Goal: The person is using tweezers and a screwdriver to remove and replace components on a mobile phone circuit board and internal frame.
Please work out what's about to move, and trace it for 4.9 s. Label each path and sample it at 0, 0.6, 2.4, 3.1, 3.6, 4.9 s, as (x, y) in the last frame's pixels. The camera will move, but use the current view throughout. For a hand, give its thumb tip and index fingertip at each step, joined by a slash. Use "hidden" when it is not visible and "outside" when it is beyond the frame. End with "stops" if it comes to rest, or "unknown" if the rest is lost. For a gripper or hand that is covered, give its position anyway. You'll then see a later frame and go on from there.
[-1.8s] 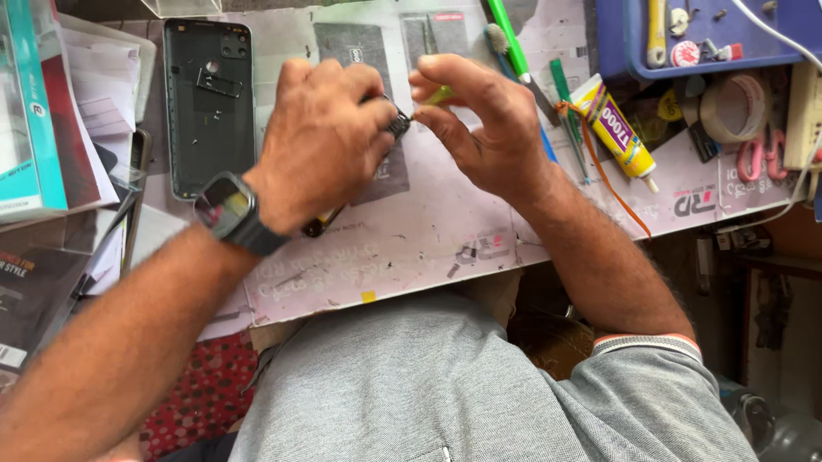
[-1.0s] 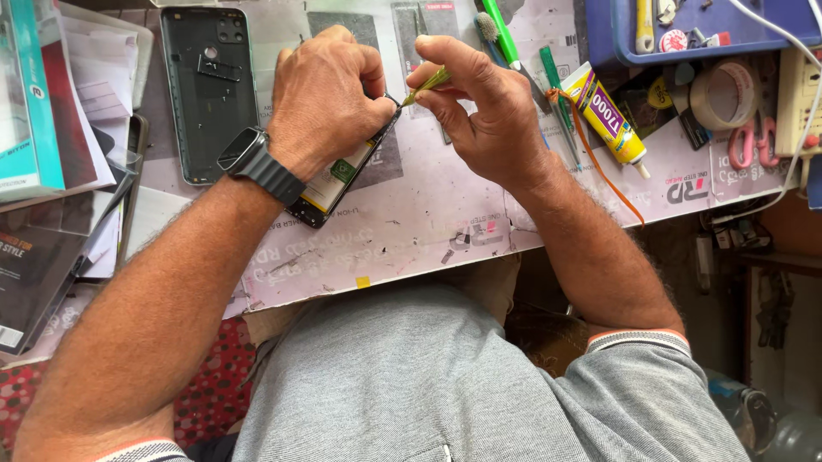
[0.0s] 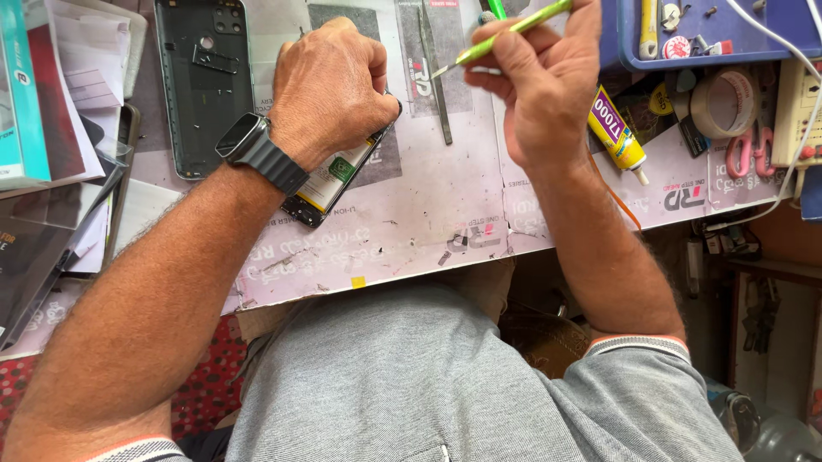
yellow-green precision screwdriver: (506, 35) (481, 46) (214, 370) (499, 76) (499, 51) (492, 77)
left hand: (378, 102)/(372, 95) (244, 77)/(251, 80) outside/(325, 13) (394, 122)/(393, 88) (394, 122)/(398, 84) (397, 121)/(398, 83)
right hand: (504, 30)/outside (470, 53)/outside (240, 353)/(247, 338) (463, 98)/(469, 77) (487, 69)/outside (480, 93)/(514, 41)

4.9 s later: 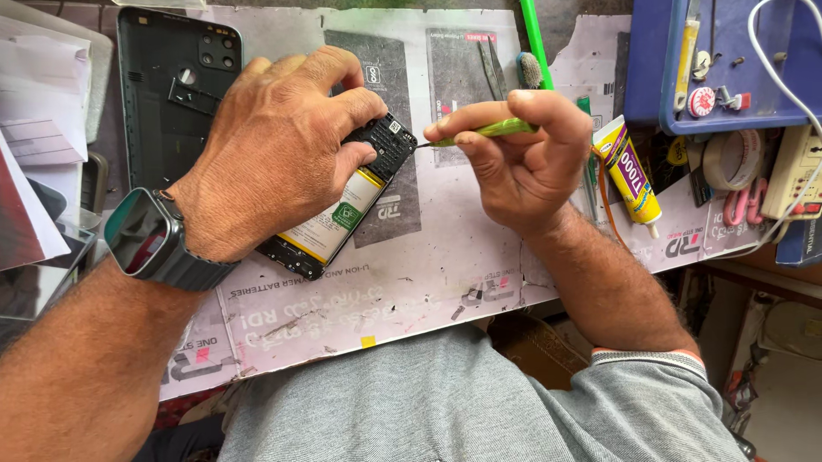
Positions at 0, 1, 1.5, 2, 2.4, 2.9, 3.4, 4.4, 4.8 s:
yellow-green precision screwdriver: (488, 131) (472, 132) (453, 155) (448, 152) (438, 156) (446, 152) (457, 151) (440, 151) (436, 150)
right hand: (471, 142)/(517, 99) (446, 145)/(492, 103) (421, 177)/(448, 126) (427, 166)/(444, 120) (439, 151)/(435, 129) (430, 162)/(442, 130) (439, 162)/(445, 121) (450, 142)/(446, 114) (431, 151)/(445, 116)

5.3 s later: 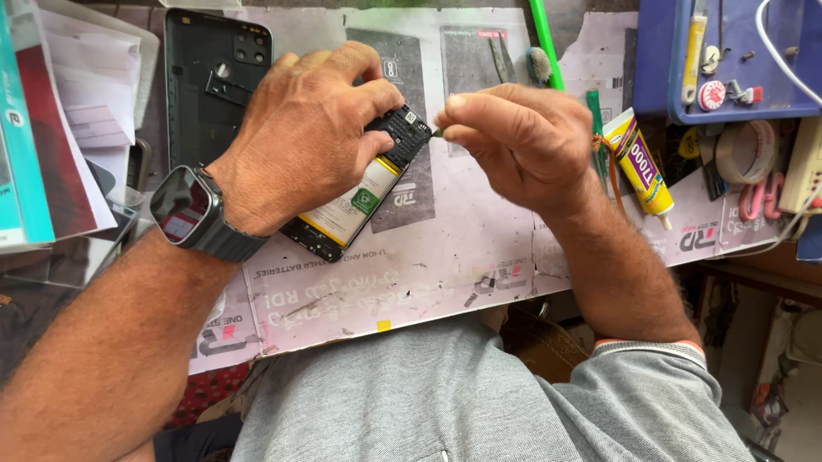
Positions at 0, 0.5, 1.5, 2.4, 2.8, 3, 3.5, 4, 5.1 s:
yellow-green precision screwdriver: (444, 132) (493, 69) (208, 33) (387, 28) (391, 27) (394, 26) (489, 47) (488, 62) (505, 95)
left hand: (389, 141)/(393, 103) (388, 138)/(384, 112) outside (304, 80)/(309, 64) (292, 70)/(304, 65) (297, 53)/(304, 50) (362, 72)/(340, 63) (380, 90)/(352, 79) (372, 125)/(365, 97)
right hand: (444, 128)/(455, 100) (483, 53)/(507, 8) (196, 34)/outside (376, 24)/outside (381, 19)/outside (379, 16)/outside (493, 33)/outside (504, 65)/(553, 26) (504, 104)/(565, 56)

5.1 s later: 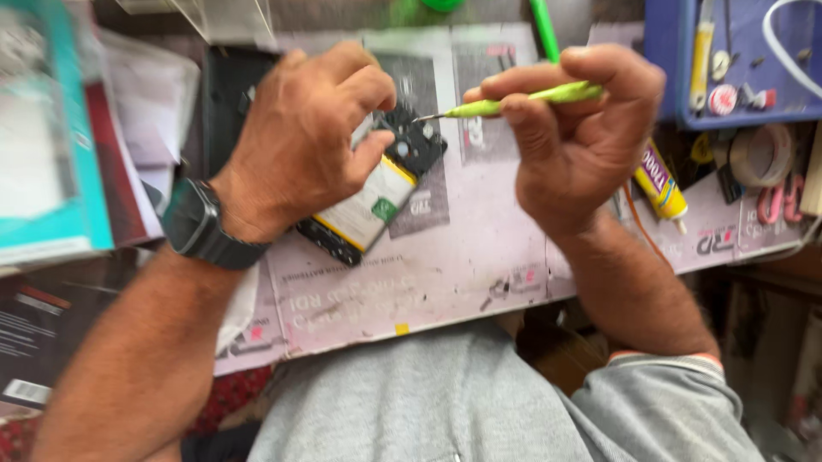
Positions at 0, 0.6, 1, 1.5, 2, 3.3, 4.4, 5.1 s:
yellow-green precision screwdriver: (516, 103) (478, 156) (456, 166) (450, 166) (423, 167) (433, 163) hidden (436, 152)
right hand: (515, 111)/(573, 64) (454, 167)/(488, 129) (444, 176)/(478, 151) (434, 175)/(461, 148) (418, 178)/(424, 143) (420, 186)/(425, 143) (420, 173)/(408, 154) (417, 169)/(421, 112)

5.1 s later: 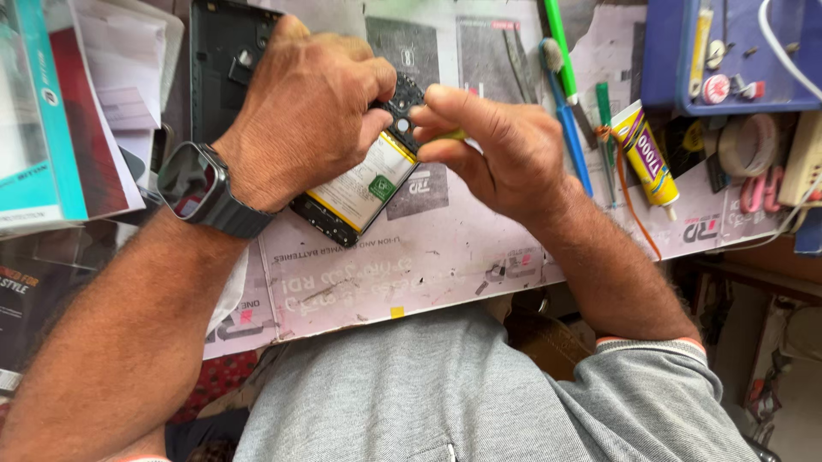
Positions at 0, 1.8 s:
yellow-green precision screwdriver: (450, 136) (315, 55)
right hand: (427, 154)/(439, 94) (308, 48)/outside

